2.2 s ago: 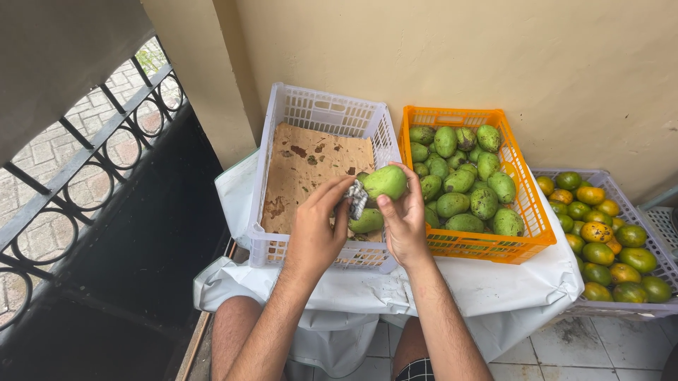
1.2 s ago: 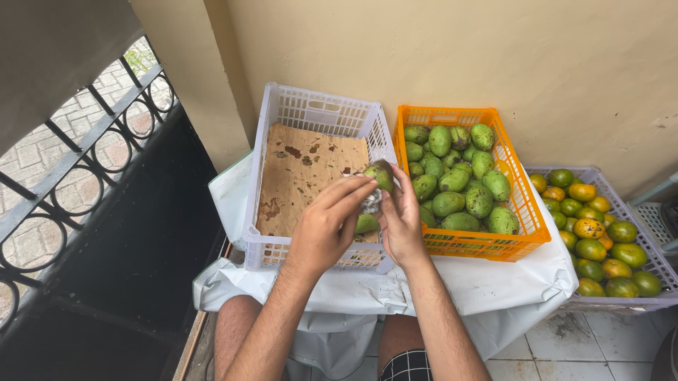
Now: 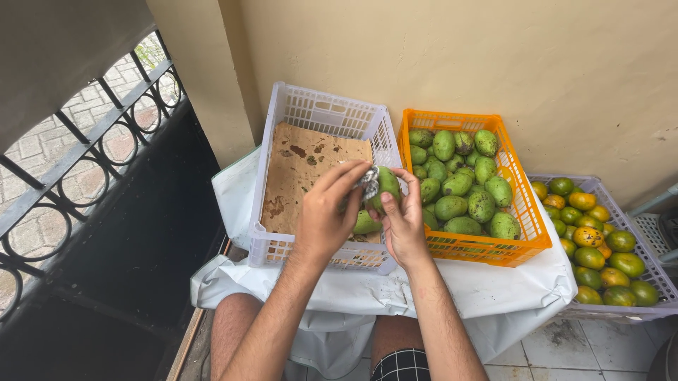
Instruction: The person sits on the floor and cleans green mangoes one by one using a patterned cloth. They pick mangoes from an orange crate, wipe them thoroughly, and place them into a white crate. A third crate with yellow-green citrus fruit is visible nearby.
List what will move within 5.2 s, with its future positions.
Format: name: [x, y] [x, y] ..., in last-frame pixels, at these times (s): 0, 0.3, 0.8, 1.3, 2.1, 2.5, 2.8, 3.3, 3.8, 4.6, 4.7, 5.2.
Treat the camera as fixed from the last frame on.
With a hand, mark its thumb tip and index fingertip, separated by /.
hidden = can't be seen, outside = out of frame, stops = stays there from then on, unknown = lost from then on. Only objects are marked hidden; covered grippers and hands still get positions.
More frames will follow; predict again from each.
patterned cloth: [369, 184] [363, 192] [360, 170] [392, 206] [393, 196] [361, 191] [384, 213] [353, 188] [345, 204] [322, 178] [319, 176] [304, 174]
green mango: [385, 188] [391, 194] [377, 197] [378, 180] [383, 186] [397, 187] [400, 183] [382, 214] [431, 183] [461, 159] stops
green mango: hidden hidden hidden [343, 200] [343, 200] [343, 200] [343, 200] [343, 200] [343, 200] [343, 200] [343, 200] [359, 158]
left hand: [359, 186]/[370, 163] [353, 196]/[366, 176] [351, 171]/[361, 151] [381, 209]/[398, 190] [383, 195]/[400, 177] [362, 185]/[367, 170] [382, 206]/[394, 188] [351, 176]/[357, 164] [327, 203]/[335, 189] [331, 178]/[320, 171] [328, 177]/[322, 161] [317, 170]/[305, 163]
right hand: [384, 193]/[394, 167] [372, 205]/[391, 176] [371, 204]/[382, 170] [392, 190]/[390, 167] [387, 194]/[382, 169] [390, 206]/[415, 162] [419, 187]/[412, 164] [401, 196]/[371, 177] [417, 181]/[428, 159] [414, 152]/[407, 140] [375, 171]/[365, 154] [348, 177]/[360, 125]

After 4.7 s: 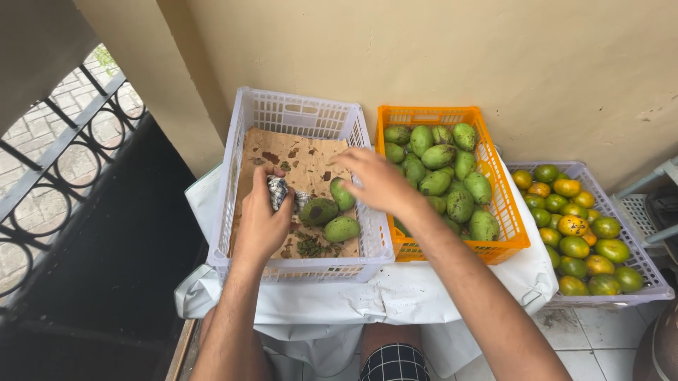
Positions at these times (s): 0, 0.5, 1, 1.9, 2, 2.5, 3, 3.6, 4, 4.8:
patterned cloth: [279, 193] [265, 190] [262, 191] [293, 188] [310, 184] [338, 210] [309, 209] [313, 214] [315, 215] [303, 207]
green mango: [318, 212] [318, 173] [334, 189] [336, 210] [333, 210] [349, 195] [337, 210] [338, 211] [336, 208] [338, 204]
left hand: [288, 193]/[282, 177] [278, 186]/[266, 179] [284, 184]/[262, 177] [297, 190]/[294, 166] [312, 192]/[311, 163] [314, 232]/[338, 213] [311, 214]/[310, 199] [315, 217]/[318, 198] [317, 219]/[322, 196] [310, 215]/[302, 192]
right hand: [341, 180]/[330, 163] [306, 195]/[317, 137] [339, 178]/[328, 164] [343, 199]/[329, 183] [341, 201]/[331, 181] [357, 187]/[349, 179] [340, 191]/[332, 183] [334, 203]/[333, 183] [336, 209]/[335, 179] [323, 209]/[337, 181]

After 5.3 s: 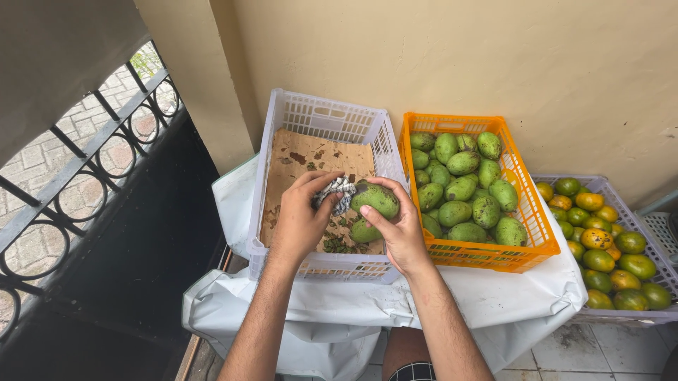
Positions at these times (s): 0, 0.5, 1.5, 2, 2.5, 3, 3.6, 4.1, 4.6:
patterned cloth: [336, 194] [343, 202] [337, 194] [343, 200] [343, 199] [340, 198] [343, 202] stops
left hand: [340, 192]/[343, 172] [349, 201]/[356, 176] [339, 194]/[337, 175] [345, 199]/[349, 179] [344, 199]/[346, 179] [340, 197]/[343, 178] [343, 200]/[348, 180] [343, 202]/[350, 181] [347, 204]/[353, 182]
right hand: [363, 205]/[373, 178] [380, 199]/[384, 175] [364, 208]/[382, 174] [377, 202]/[385, 176] [363, 207]/[368, 177] [362, 207]/[374, 183] [375, 199]/[378, 184] [358, 217]/[372, 186] [378, 201]/[389, 183]

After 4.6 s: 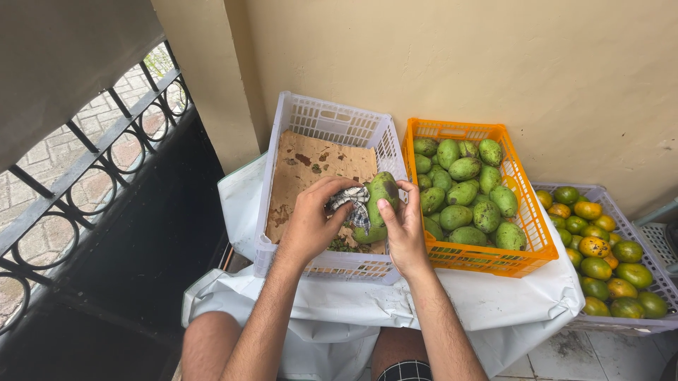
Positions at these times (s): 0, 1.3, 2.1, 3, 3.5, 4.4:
patterned cloth: [351, 202] [350, 204] [347, 198] [349, 201] [341, 192] [410, 211]
green mango: [382, 199] [386, 200] [384, 202] [387, 197] [378, 199] [403, 199]
left hand: [352, 203]/[358, 182] [351, 205]/[361, 185] [348, 200]/[357, 179] [347, 201]/[357, 180] [332, 185]/[329, 175] [399, 239]/[424, 222]
right hand: [382, 201]/[393, 184] [378, 208]/[394, 183] [369, 207]/[383, 182] [368, 214]/[401, 189] [363, 222]/[396, 182] [427, 202]/[415, 174]

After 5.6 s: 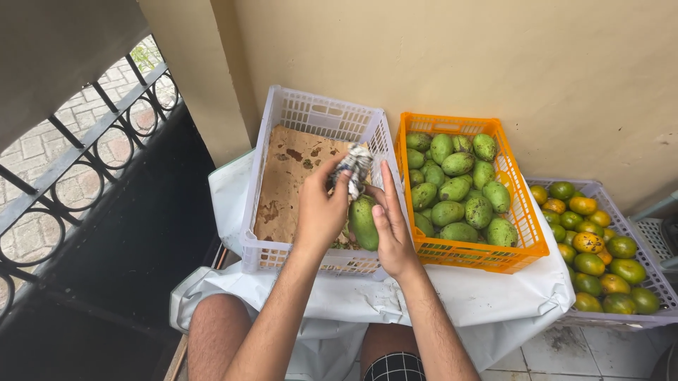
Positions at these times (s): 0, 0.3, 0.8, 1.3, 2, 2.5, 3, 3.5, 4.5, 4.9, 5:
patterned cloth: [355, 167] [346, 165] [387, 249] [356, 187] [375, 207] [396, 232] [336, 179] [325, 181] [365, 196] [339, 202] [343, 212]
green mango: [366, 221] [363, 208] [375, 202] [363, 205] [366, 212] [355, 205] [348, 211] [365, 195] [374, 212] [371, 199] [376, 196]
left hand: [346, 172]/[350, 152] [331, 172]/[344, 143] [368, 275]/[386, 247] [339, 205]/[352, 185] [351, 219]/[374, 203] [372, 244]/[396, 236] [319, 193]/[336, 181] [308, 195]/[325, 184] [341, 205]/[359, 193] [332, 205]/[342, 185] [340, 211]/[350, 192]
right hand: [379, 204]/[386, 161] [376, 193]/[384, 160] [416, 191]/[378, 169] [353, 208]/[368, 172] [350, 225]/[355, 188] [346, 229]/[352, 190] [335, 224]/[341, 193] [357, 210]/[378, 177] [352, 217]/[382, 185] [358, 210]/[375, 181] [363, 205]/[376, 175]

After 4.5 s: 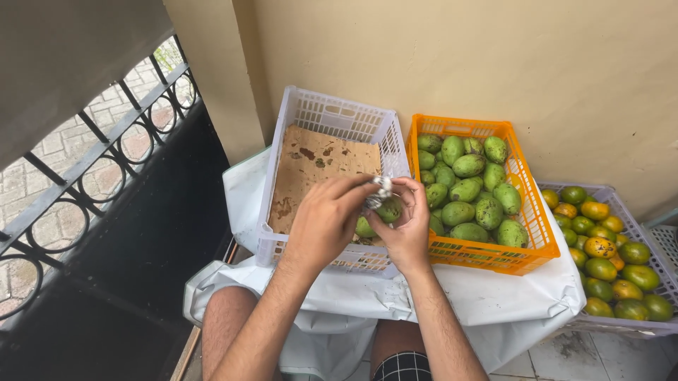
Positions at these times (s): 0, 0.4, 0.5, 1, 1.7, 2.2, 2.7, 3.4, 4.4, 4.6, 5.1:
patterned cloth: [378, 192] [353, 198] [357, 207] [363, 191] [380, 185] [359, 182] [400, 192] [410, 207] [363, 185] [374, 188] [394, 189]
green mango: [387, 208] [384, 195] [389, 193] [382, 192] [395, 204] [378, 194] [397, 202] [397, 208] [380, 197] [388, 194] [407, 193]
left hand: [355, 200]/[372, 188] [346, 200]/[356, 181] [354, 206]/[363, 188] [349, 202]/[365, 181] [365, 199]/[384, 183] [363, 181]/[366, 166] [391, 199]/[406, 177] [393, 215]/[419, 202] [355, 181]/[365, 159] [364, 184]/[377, 163] [384, 194]/[393, 160]
right hand: [365, 213]/[395, 182] [371, 206]/[388, 178] [376, 201]/[388, 173] [373, 201]/[384, 169] [374, 207]/[392, 175] [362, 219]/[384, 177] [402, 199]/[395, 175] [431, 194]/[393, 177] [363, 212]/[396, 185] [399, 200]/[394, 177] [417, 193]/[401, 170]

